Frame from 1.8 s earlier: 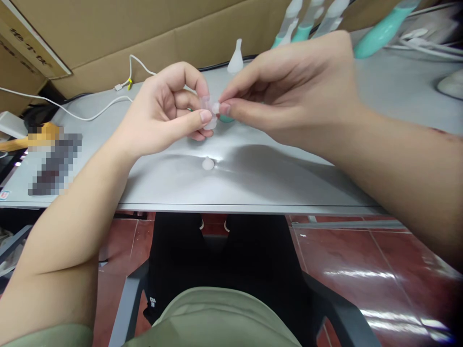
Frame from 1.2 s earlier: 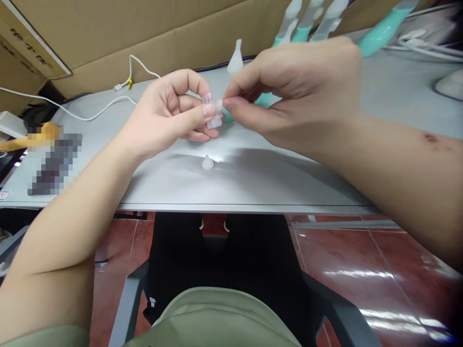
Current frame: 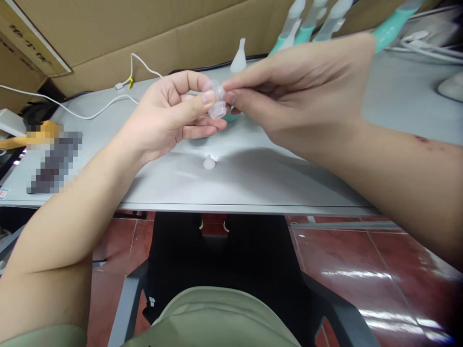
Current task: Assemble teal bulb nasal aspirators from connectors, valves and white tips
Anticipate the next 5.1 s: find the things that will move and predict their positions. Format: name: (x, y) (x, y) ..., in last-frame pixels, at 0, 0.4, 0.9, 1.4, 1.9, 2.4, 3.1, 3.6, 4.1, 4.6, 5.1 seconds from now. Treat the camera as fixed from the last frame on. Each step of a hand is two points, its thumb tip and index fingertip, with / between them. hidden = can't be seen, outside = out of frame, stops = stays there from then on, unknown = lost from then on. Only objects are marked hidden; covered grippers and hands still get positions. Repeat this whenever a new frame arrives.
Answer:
clear plastic connector: (216, 102) (217, 112) (220, 116) (220, 109) (220, 113) (221, 112) (218, 109) (217, 106) (219, 116) (221, 120) (223, 118)
small clear valve cap: (221, 93) (221, 103) (226, 107) (227, 100) (226, 103) (226, 101) (224, 99) (222, 96) (225, 106) stops
left hand: (224, 94)/(212, 95) (226, 110)/(209, 103) (234, 115)/(216, 108) (226, 108)/(213, 102) (225, 107)/(215, 104) (225, 104)/(217, 102) (217, 102)/(213, 101) (219, 96)/(214, 98) (219, 111)/(216, 109) (231, 110)/(217, 111) (225, 110)/(219, 110)
right hand: (233, 88)/(215, 95) (225, 107)/(224, 105) (236, 103)/(233, 106) (239, 102)/(239, 100) (237, 94)/(228, 101) (233, 97)/(231, 99) (233, 98)/(225, 97) (231, 91)/(219, 95) (236, 105)/(229, 108) (233, 104)/(224, 102) (226, 107)/(226, 98)

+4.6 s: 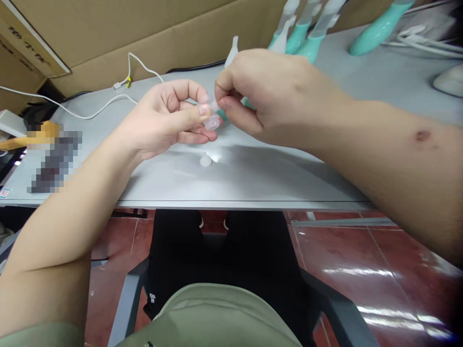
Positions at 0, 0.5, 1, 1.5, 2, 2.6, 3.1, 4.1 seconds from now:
clear plastic connector: (211, 116) (213, 114) (209, 111) (211, 115) (211, 112) (209, 115) (204, 109) (195, 130)
small clear valve cap: (215, 105) (217, 104) (213, 101) (216, 106) (218, 102) (216, 105) (227, 94) (219, 131)
left hand: (219, 106)/(206, 107) (214, 106)/(208, 106) (209, 104)/(206, 104) (212, 108)/(208, 108) (213, 105)/(206, 106) (207, 109)/(206, 109) (213, 101)/(197, 99) (217, 137)/(206, 111)
right hand: (221, 100)/(214, 99) (216, 103)/(216, 95) (224, 91)/(212, 98) (223, 97)/(220, 100) (222, 100)/(215, 96) (225, 95)/(213, 107) (233, 83)/(222, 89) (222, 131)/(215, 130)

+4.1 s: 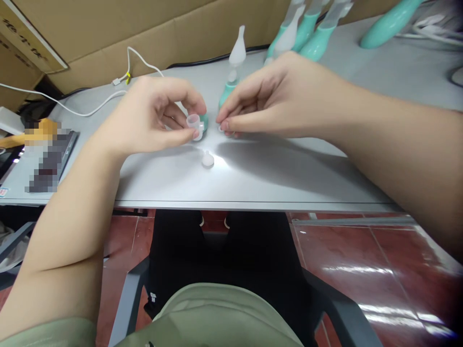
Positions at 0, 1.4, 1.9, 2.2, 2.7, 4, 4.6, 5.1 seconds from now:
clear plastic connector: (195, 126) (195, 144) (193, 140) stops
small clear valve cap: (221, 128) (214, 138) (216, 143) stops
white aspirator tip: (208, 159) (208, 159) (206, 156) (206, 141) (216, 97) (217, 100) (218, 82) (217, 84)
left hand: (219, 134)/(207, 106) (209, 161)/(215, 154) (202, 159)/(203, 162) (209, 141)/(197, 136) (213, 115)/(196, 113) (234, 122)/(222, 97) (229, 97)/(224, 82) (228, 100)/(219, 84)
right hand: (224, 128)/(217, 127) (229, 128)/(212, 136) (221, 134)/(213, 144) (223, 122)/(212, 131) (214, 113)/(214, 95) (217, 105)/(224, 99) (225, 81)/(210, 85) (228, 87)/(222, 84)

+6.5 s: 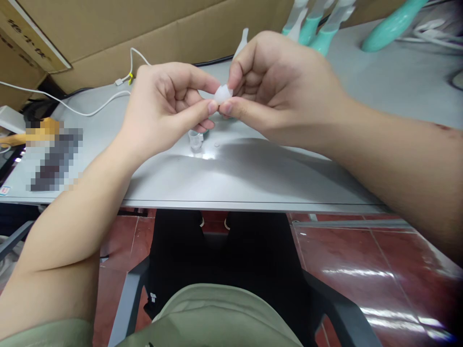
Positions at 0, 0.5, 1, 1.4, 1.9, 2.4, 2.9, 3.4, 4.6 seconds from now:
white aspirator tip: (222, 94) (221, 98) (217, 101) (206, 98) (199, 142) (197, 154) (189, 156) stops
small white valve: hidden hidden (228, 94) (229, 99) (218, 149) (216, 154) (212, 155) stops
teal bulb: (227, 102) (227, 102) (227, 102) (227, 102) (227, 102) (227, 102) (227, 102) (227, 102) (184, 76)
clear plastic connector: hidden hidden hidden hidden (234, 78) (234, 78) (234, 78) hidden (228, 55)
white aspirator tip: (242, 43) (242, 43) (242, 43) (242, 43) (242, 43) (242, 43) (242, 43) (229, 52) (249, 20)
left hand: (235, 110)/(225, 95) (234, 112)/(222, 98) (228, 115)/(218, 99) (221, 111)/(217, 93) (209, 153)/(198, 141) (201, 157)/(197, 154) (188, 97)/(182, 103) (197, 85)/(188, 94) (189, 121)/(191, 48)
right hand: (213, 110)/(235, 94) (210, 125)/(238, 95) (210, 116)/(230, 101) (223, 106)/(225, 97) (226, 148)/(220, 148) (224, 149)/(217, 158) (239, 60)/(241, 77) (210, 80)/(225, 43) (215, 54)/(236, 42)

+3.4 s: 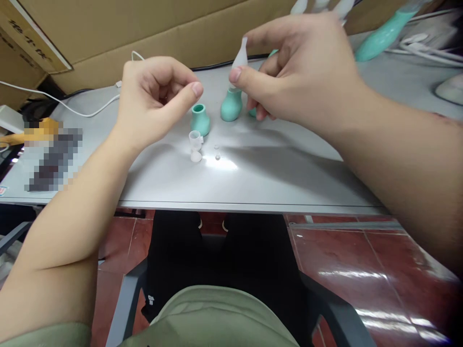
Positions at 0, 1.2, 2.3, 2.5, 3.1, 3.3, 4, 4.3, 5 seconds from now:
teal bulb: (231, 106) (199, 80) (192, 98) (192, 98) (193, 103) (188, 108) (239, 92) (244, 110) (236, 120)
clear plastic connector: hidden (243, 62) (228, 91) (228, 93) (230, 99) (226, 106) (308, 23) (279, 67) (255, 88)
white aspirator tip: (240, 59) (277, 35) (255, 77) (255, 78) (255, 82) (250, 83) hidden (346, 13) (297, 58)
left hand: (211, 88)/(199, 97) (206, 122)/(208, 54) (222, 112)/(223, 93) (219, 121)/(224, 93) (216, 141)/(227, 99) (206, 139)/(220, 101) (247, 108)/(248, 84) (248, 117)/(249, 101) (261, 115)/(267, 90)
right hand: (220, 84)/(234, 50) (236, 61)/(253, 50) (225, 102)/(232, 86) (228, 102)/(231, 88) (230, 107)/(230, 93) (232, 107)/(228, 94) outside (277, 52)/(285, 43) (257, 112)/(283, 64)

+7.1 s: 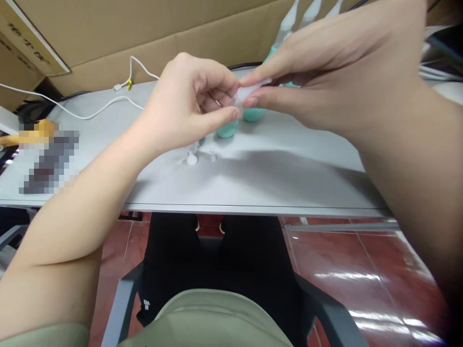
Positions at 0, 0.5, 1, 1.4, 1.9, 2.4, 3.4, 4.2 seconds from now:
clear plastic connector: (231, 102) (227, 97) (232, 102) (235, 104) (239, 102) (240, 98) stops
white aspirator tip: (250, 92) (267, 96) (241, 161) stops
left hand: (240, 115)/(244, 111) (234, 114)/(239, 85) (237, 109)/(234, 97) (244, 108)/(234, 106) (301, 95)/(291, 59) (265, 107)/(242, 98) (272, 89)/(233, 94) (267, 98)/(236, 95)
right hand: (240, 103)/(236, 85) (253, 102)/(252, 89) (238, 166)/(238, 159) (240, 136)/(248, 126) (236, 105)/(244, 91) (232, 102)/(247, 91) (226, 100)/(244, 75) (233, 87)/(244, 90)

